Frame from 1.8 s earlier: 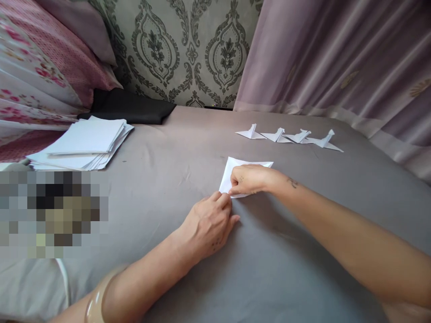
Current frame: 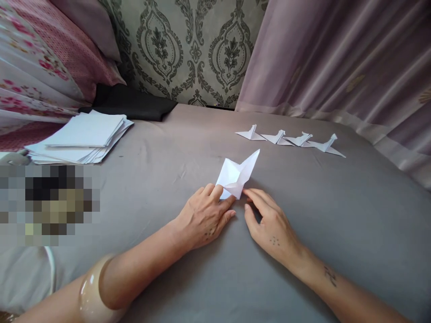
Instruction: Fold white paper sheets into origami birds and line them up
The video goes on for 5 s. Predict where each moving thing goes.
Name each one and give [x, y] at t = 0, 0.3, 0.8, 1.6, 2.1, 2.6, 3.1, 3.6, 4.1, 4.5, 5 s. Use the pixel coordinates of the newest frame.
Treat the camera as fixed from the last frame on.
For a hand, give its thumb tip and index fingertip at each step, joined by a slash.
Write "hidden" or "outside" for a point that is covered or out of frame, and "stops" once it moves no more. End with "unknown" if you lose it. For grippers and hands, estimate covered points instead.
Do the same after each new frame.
left hand: [234, 213]/[234, 200] [232, 219]/[233, 201] [215, 212]/[221, 212] [215, 195]/[215, 195] [215, 195]/[214, 200] [214, 196]/[214, 201] [212, 195]/[213, 201] [217, 198]/[215, 197] [214, 192]/[216, 197] [214, 193]/[214, 199] [211, 194]/[211, 200]
right hand: [249, 205]/[241, 191] [243, 214]/[237, 194] [242, 215]/[234, 198] [243, 213]/[236, 198] [243, 212]/[237, 198] [242, 215]/[234, 199] [227, 226]/[228, 198] [233, 216]/[231, 198] [238, 214]/[234, 196] [228, 224]/[229, 198] [216, 227]/[220, 197]

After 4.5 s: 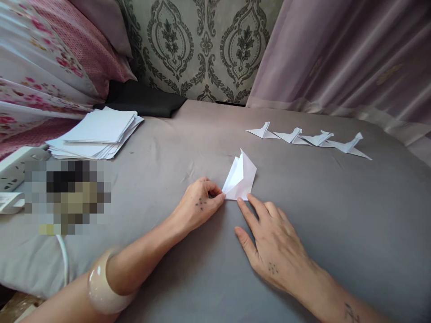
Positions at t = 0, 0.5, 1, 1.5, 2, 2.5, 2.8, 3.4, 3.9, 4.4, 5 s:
partly folded white paper sheet: [240, 179] [240, 178] [237, 178] [237, 179] [247, 181] [255, 189] [251, 188] [239, 180] [238, 180] [239, 177] [239, 176]
left hand: [223, 194]/[223, 200] [220, 195]/[220, 201] [206, 184]/[208, 190] [207, 184]/[207, 190] [225, 197]/[240, 196] [225, 199]/[247, 194] [230, 200]/[244, 199] [246, 206]/[245, 208] [257, 204]/[247, 207] [260, 201]/[249, 206] [258, 200]/[249, 206]
right hand: [238, 228]/[239, 201] [225, 231]/[230, 199] [217, 230]/[224, 197] [218, 231]/[223, 198] [257, 213]/[262, 188] [270, 198]/[269, 183] [269, 194]/[269, 178] [280, 213]/[262, 209] [285, 221]/[264, 218] [286, 216]/[266, 218] [285, 222]/[264, 215]

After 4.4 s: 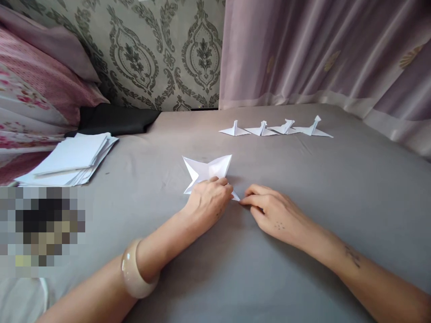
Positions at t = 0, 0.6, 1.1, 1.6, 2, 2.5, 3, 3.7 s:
right hand: [255, 203]/[239, 208] [254, 208]/[236, 206] [252, 209]/[238, 203] [253, 211]/[237, 205] [256, 213]/[241, 211] [254, 209]/[237, 202] [253, 211]/[236, 203] [257, 209]/[236, 198]

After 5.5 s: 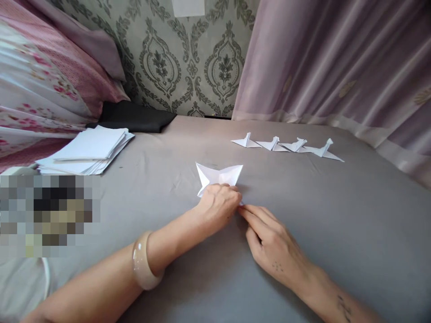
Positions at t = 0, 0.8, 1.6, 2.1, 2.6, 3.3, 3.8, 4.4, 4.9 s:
partly folded white paper sheet: [220, 180] [225, 185] [226, 186] [227, 184] [226, 183] [248, 188] [247, 184] [244, 187] [245, 188]
right hand: [256, 225]/[238, 210] [237, 227]/[231, 210] [227, 224]/[228, 205] [223, 221]/[224, 201] [233, 209]/[231, 198] [239, 209]/[239, 217] [236, 198]/[241, 211] [237, 201]/[236, 205] [235, 201]/[233, 206]

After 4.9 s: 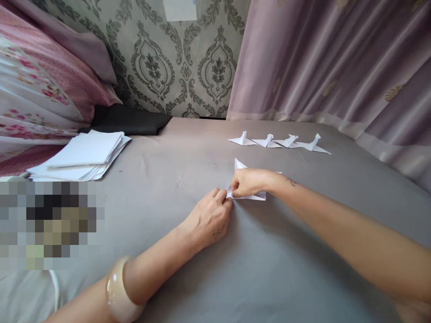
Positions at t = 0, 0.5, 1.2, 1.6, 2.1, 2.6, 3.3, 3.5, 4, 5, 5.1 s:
partly folded white paper sheet: [246, 182] [247, 182] [241, 180] [240, 180] [239, 180] [239, 180] [240, 181] [240, 182] [249, 178] [274, 91] [256, 104]
left hand: [228, 210]/[226, 214] [236, 209]/[235, 202] [237, 210]/[236, 204] [222, 202]/[225, 201] [213, 197]/[222, 188] [223, 195]/[221, 198] [222, 195]/[220, 199] [222, 196]/[222, 198] [230, 186]/[235, 189] [232, 96]/[224, 107] [233, 101]/[230, 109]
right hand: [238, 196]/[237, 200] [270, 186]/[266, 185] [251, 204]/[240, 197] [248, 211]/[239, 197] [247, 211]/[234, 196] [244, 212]/[233, 198] [255, 209]/[246, 208] [256, 204]/[249, 205] [249, 196]/[243, 189] [274, 112]/[271, 105] [260, 120]/[255, 114]

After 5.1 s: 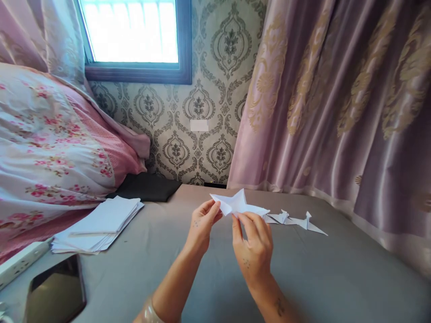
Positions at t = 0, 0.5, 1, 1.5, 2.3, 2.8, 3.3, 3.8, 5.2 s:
partly folded white paper sheet: [236, 205] [234, 214] [225, 203] [235, 206] [235, 203] [239, 201] [240, 201] [236, 208] [240, 214]
left hand: [221, 201]/[221, 200] [233, 215]/[237, 213] [210, 198]/[211, 194] [229, 209]/[227, 205] [223, 210]/[223, 197] [228, 217]/[233, 206] [227, 216]/[229, 210] [228, 216]/[234, 206] [236, 218]/[240, 214]
right hand: [237, 219]/[234, 215] [238, 217]/[235, 216] [272, 206]/[271, 201] [245, 213]/[242, 206] [246, 214]/[245, 204] [241, 217]/[244, 206] [246, 214]/[245, 207] [242, 219]/[239, 208] [242, 221]/[239, 213]

